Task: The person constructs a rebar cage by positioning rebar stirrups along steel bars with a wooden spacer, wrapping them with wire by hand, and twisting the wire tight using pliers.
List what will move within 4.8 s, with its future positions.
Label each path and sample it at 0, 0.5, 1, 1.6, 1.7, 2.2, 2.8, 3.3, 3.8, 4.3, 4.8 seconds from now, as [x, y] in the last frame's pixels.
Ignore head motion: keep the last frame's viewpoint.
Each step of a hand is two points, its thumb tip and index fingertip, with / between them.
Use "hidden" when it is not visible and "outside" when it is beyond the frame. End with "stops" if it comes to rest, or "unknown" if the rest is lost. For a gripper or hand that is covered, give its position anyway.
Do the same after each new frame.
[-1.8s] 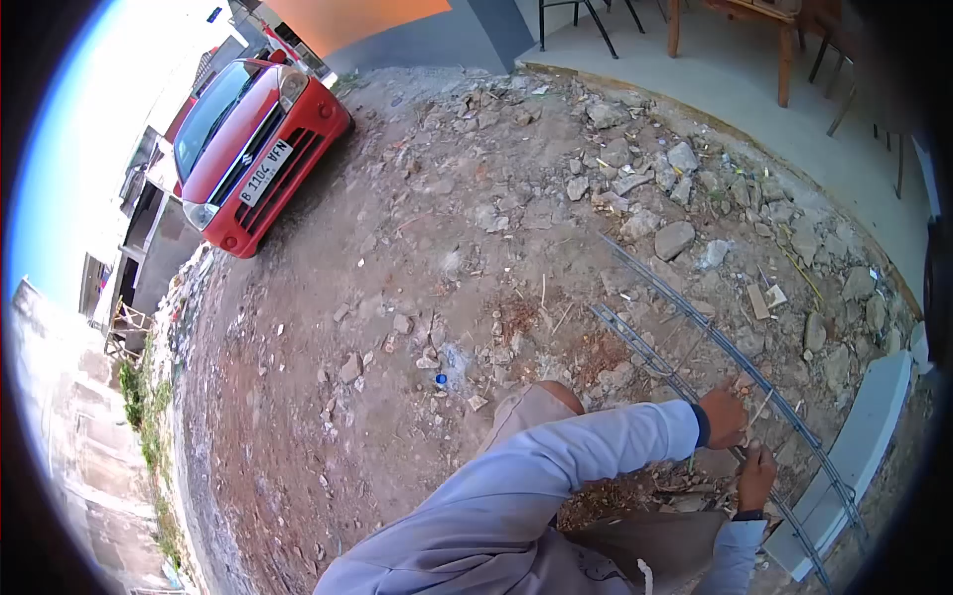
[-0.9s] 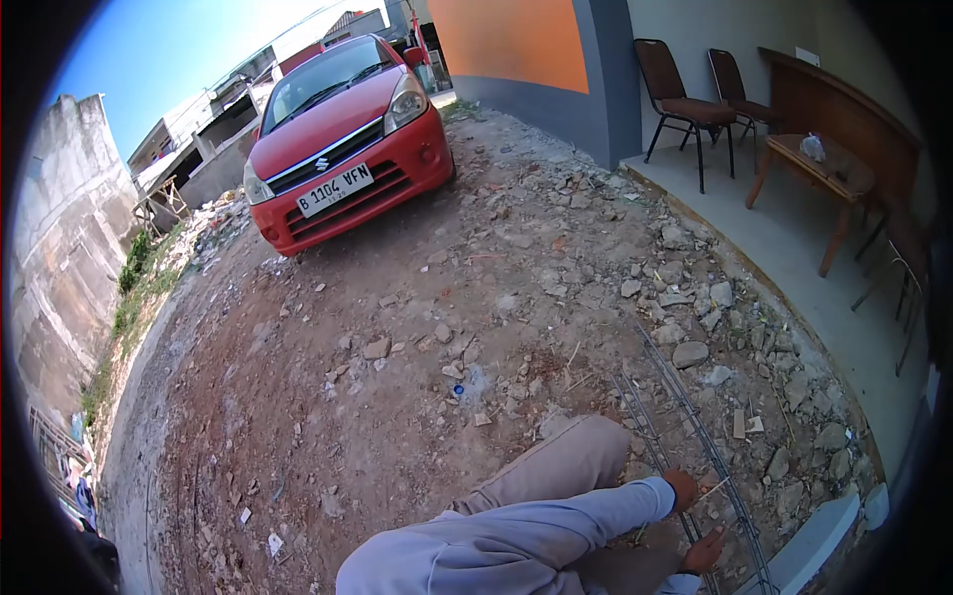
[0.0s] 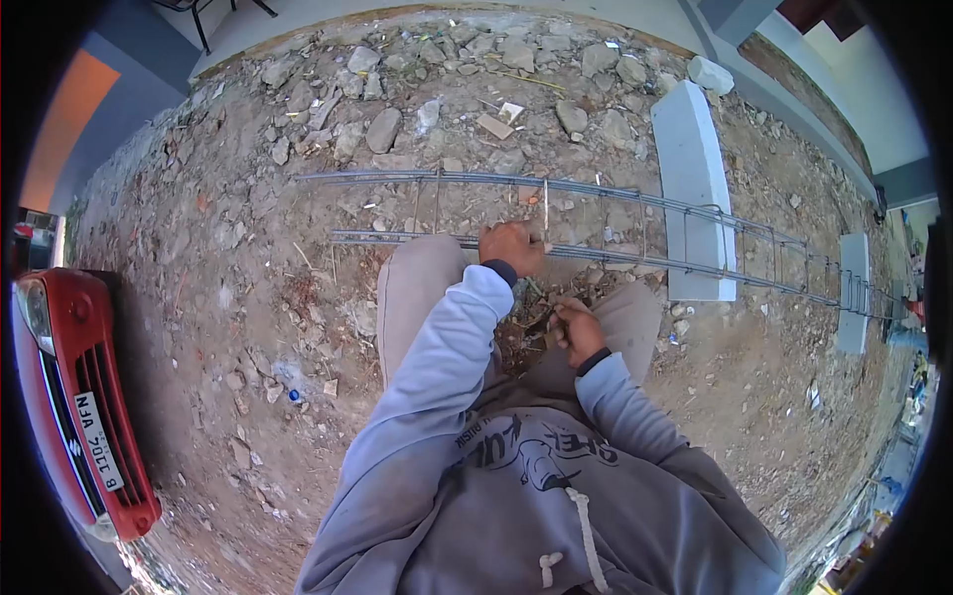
thin tie wire: [539, 321] [539, 268] [549, 257] [549, 257] [549, 257] [532, 266] [533, 263] [536, 253] [536, 258] [540, 274] [537, 273]
left hand: [548, 249]/[536, 243] [546, 246]/[534, 223] [558, 236]/[549, 220] [564, 228]/[550, 230] [561, 236]/[548, 239] [525, 249]/[524, 251] stops
right hand: [561, 306]/[553, 300] [550, 256]/[544, 248] [545, 252]/[540, 248] [544, 252]/[542, 255] [544, 253]/[541, 257] [544, 254]/[550, 256] [542, 245]/[553, 259] [543, 245]/[559, 257] [549, 249]/[555, 263] [554, 261]/[556, 262] [548, 243]/[565, 243]

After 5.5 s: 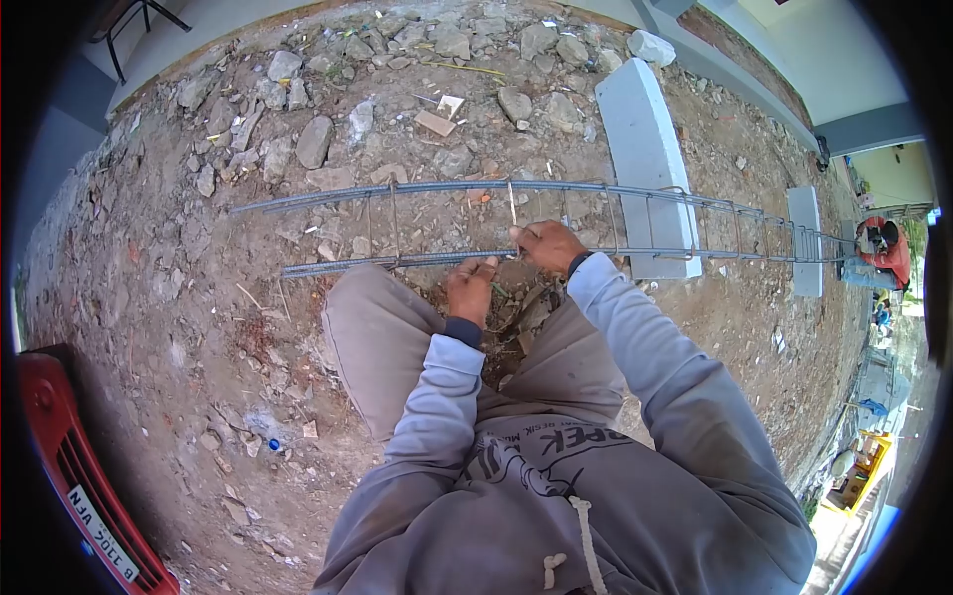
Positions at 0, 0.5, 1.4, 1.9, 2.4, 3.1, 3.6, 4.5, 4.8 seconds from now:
thin tie wire: [509, 256] [508, 258] [510, 255] [507, 262] [508, 257] [509, 250] [513, 257] [525, 283] [530, 266]
left hand: [491, 261]/[494, 264] [492, 260]/[495, 266] [495, 243]/[498, 245] [489, 265]/[487, 270] [475, 246]/[464, 246] [502, 240]/[498, 243] [507, 240]/[499, 240] [520, 256]/[511, 253] [517, 274]/[519, 257]
right hand: [512, 232]/[527, 249] [511, 212]/[525, 252] [509, 215]/[526, 251] [507, 259]/[521, 251] [511, 267]/[517, 256] [515, 263]/[530, 243] [517, 266]/[530, 240] [537, 289]/[530, 282] [544, 279]/[543, 276]

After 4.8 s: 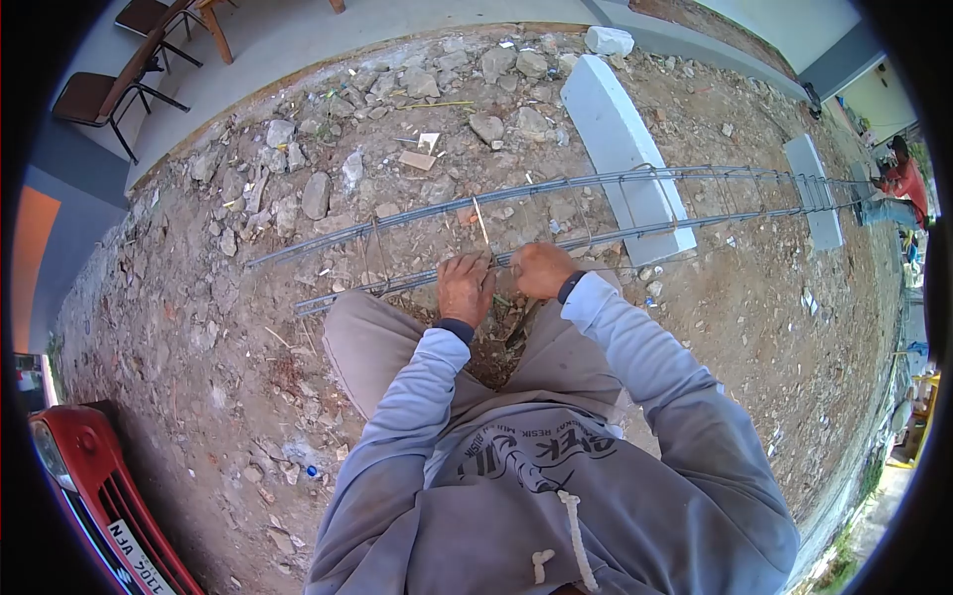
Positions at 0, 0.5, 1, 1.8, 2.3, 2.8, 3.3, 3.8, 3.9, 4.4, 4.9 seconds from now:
metal pliers: [520, 324] [520, 324] [520, 324] [534, 294] [565, 326] [528, 269] [497, 244] [512, 300] [520, 299] [540, 274] [532, 267]
thin tie wire: [502, 265] [496, 258] [490, 263] [501, 278] [499, 286] [506, 285] [510, 279] [561, 317] [586, 351] [592, 327] [514, 260]
left hand: [491, 274]/[488, 258] [490, 265]/[485, 263] [489, 265]/[485, 258] [485, 255]/[510, 257] [488, 256]/[509, 265] [494, 264]/[513, 270] [494, 273]/[513, 271] [498, 254]/[533, 256] [517, 254]/[541, 256] [518, 252]/[538, 259] [526, 250]/[546, 252]
right hand: [517, 274]/[518, 273] [514, 240]/[512, 235] [546, 295]/[549, 300] [532, 304]/[560, 290] [555, 318]/[555, 322] [574, 316]/[550, 280] [570, 277]/[545, 255] [542, 296]/[544, 324] [542, 303]/[549, 328] [568, 305]/[587, 307] [572, 309]/[581, 259]

